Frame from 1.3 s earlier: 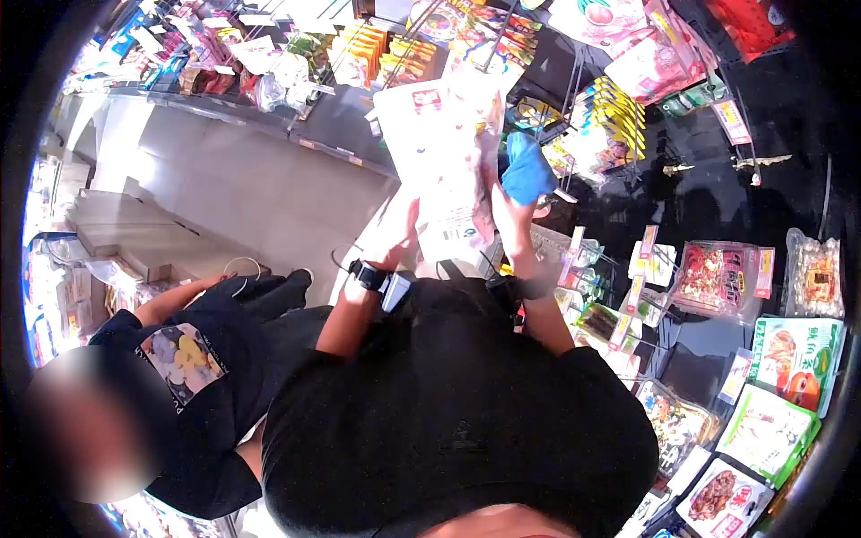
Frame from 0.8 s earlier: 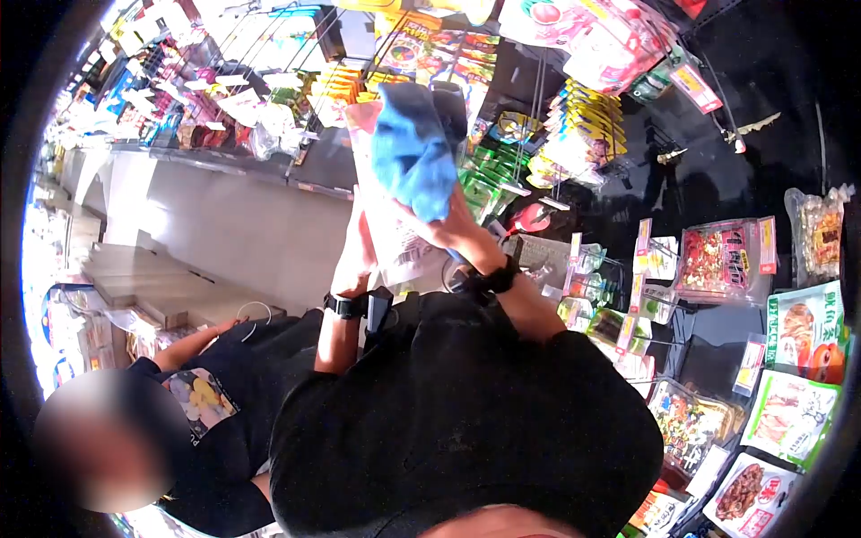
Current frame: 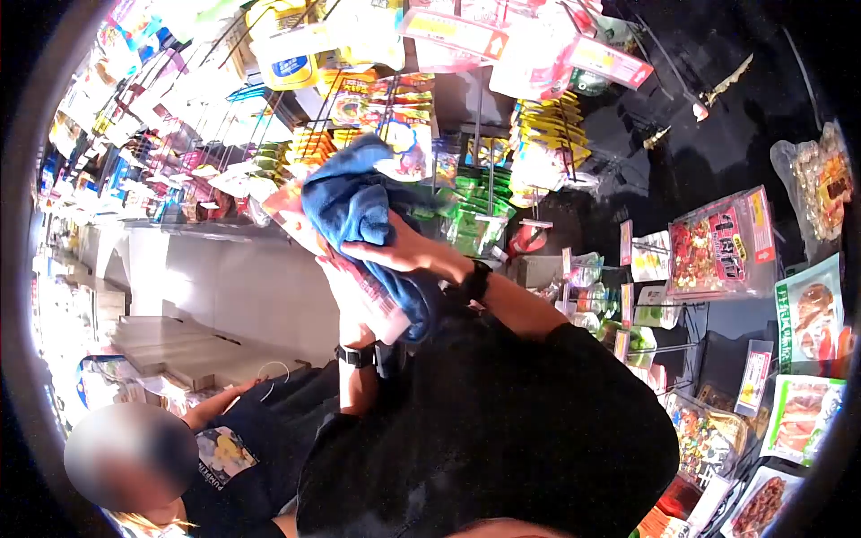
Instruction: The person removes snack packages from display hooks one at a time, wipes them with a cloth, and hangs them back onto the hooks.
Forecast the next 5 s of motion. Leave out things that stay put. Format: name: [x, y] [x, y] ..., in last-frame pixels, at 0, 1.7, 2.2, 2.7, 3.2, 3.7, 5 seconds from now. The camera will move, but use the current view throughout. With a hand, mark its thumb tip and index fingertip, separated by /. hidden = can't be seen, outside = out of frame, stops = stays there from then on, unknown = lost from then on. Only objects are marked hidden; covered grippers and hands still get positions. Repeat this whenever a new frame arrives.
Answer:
blue cloth: [361, 215] [513, 206] [514, 236] [542, 279] [524, 261] [520, 271] [370, 250]
pink snack pouch with yellow and blue logo: [343, 262] [468, 211] [475, 146] [486, 120] [466, 106] stops
pink snack pouch with yellow and blue logo: [402, 145] [402, 145] [402, 145] [402, 145] [402, 145] [399, 146] [289, 244]
left hand: [354, 272]/[348, 240] [446, 166]/[448, 169] [456, 115]/[456, 119] [461, 110]/[464, 114] [375, 149]/[372, 146] [398, 155]/[401, 156] [299, 261]/[286, 228]
right hand: [353, 269]/[349, 226] [498, 197]/[492, 186] [524, 235]/[521, 216] [545, 285]/[550, 261] [538, 241]/[531, 241] [534, 251]/[525, 252] [356, 254]/[345, 253]

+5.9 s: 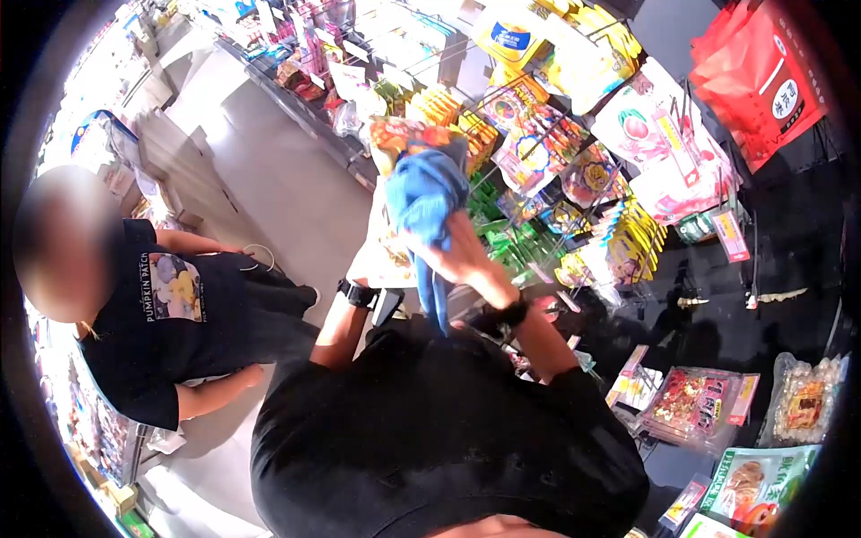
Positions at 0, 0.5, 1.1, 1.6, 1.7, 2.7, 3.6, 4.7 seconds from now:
blue cloth: [426, 202] [437, 202] [470, 209] [488, 193] [477, 190] [406, 239] [555, 313] [571, 275]
pink snack pouch with yellow and blue logo: [400, 202] [401, 199] [437, 202] [426, 198] [430, 199] [368, 172] [539, 263] [562, 227]
left hand: [418, 239]/[402, 185] [401, 237]/[407, 212] [429, 208]/[422, 178] [414, 231]/[415, 204] [420, 231]/[417, 201] [383, 229]/[378, 199] [432, 207]/[441, 212] [477, 171]/[481, 175]
right hand: [406, 234]/[408, 213] [417, 210]/[423, 194] [436, 216]/[435, 200] [454, 201]/[468, 195] [445, 214]/[457, 202] [383, 250]/[389, 228] [563, 271]/[561, 268] [587, 241]/[577, 240]

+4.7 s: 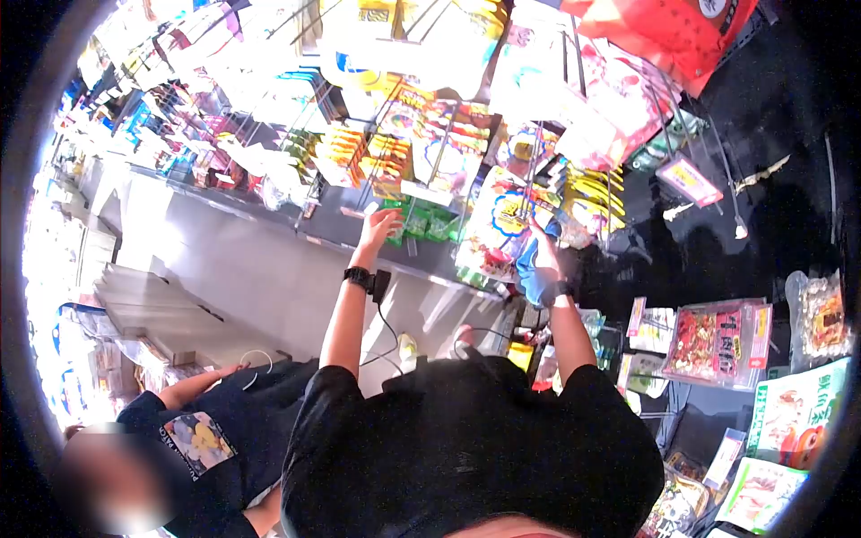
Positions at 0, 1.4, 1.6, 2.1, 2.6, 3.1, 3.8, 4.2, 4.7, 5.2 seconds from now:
blue cloth: [535, 265] [509, 287] [480, 274] [365, 283] [368, 290] [352, 297] [395, 266] [417, 250] [373, 267] [372, 324]
pink snack pouch with yellow and blue logo: [504, 222] [522, 162] stops
pink snack pouch with yellow and blue logo: [444, 161] [422, 257] [407, 263] [349, 302] [349, 332] [321, 321] [373, 282] [373, 289] [378, 323] [317, 284]
left hand: [394, 212]/[401, 210] [387, 232]/[393, 225] [373, 253]/[381, 249] [378, 328]/[376, 306] [367, 331]/[354, 295] [358, 346]/[329, 289] [295, 303]/[288, 276] [360, 331]/[363, 300] [369, 333]/[369, 299] [351, 334]/[350, 300]
right hand: [537, 224]/[528, 225] [517, 294]/[513, 274] [457, 304]/[455, 276] [361, 326]/[357, 280] [338, 294]/[339, 268] [336, 320]/[328, 285] [388, 267]/[382, 262] [388, 278]/[398, 267] [362, 308]/[363, 278] [359, 345]/[357, 320]

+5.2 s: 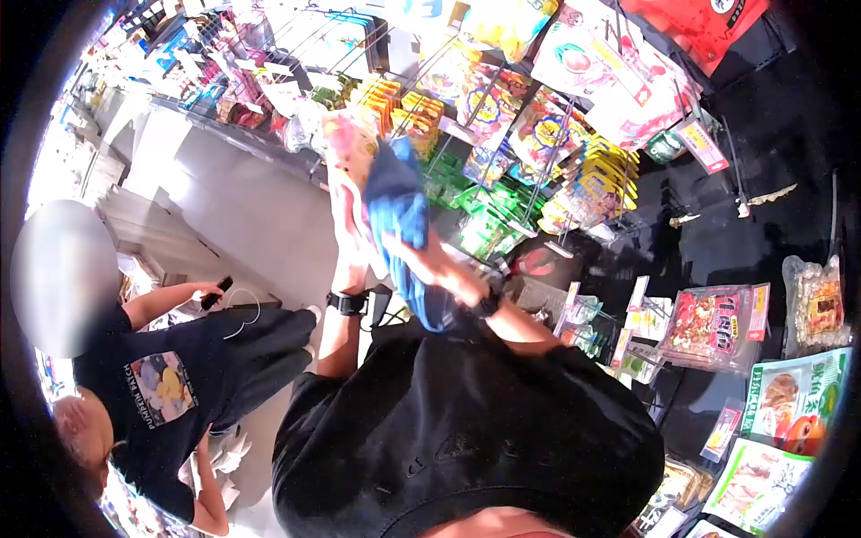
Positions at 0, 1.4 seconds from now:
pink snack pouch with yellow and blue logo: [354, 175] [511, 240]
left hand: [379, 226]/[383, 197] [506, 196]/[504, 189]
right hand: [384, 239]/[384, 218] [529, 232]/[517, 229]

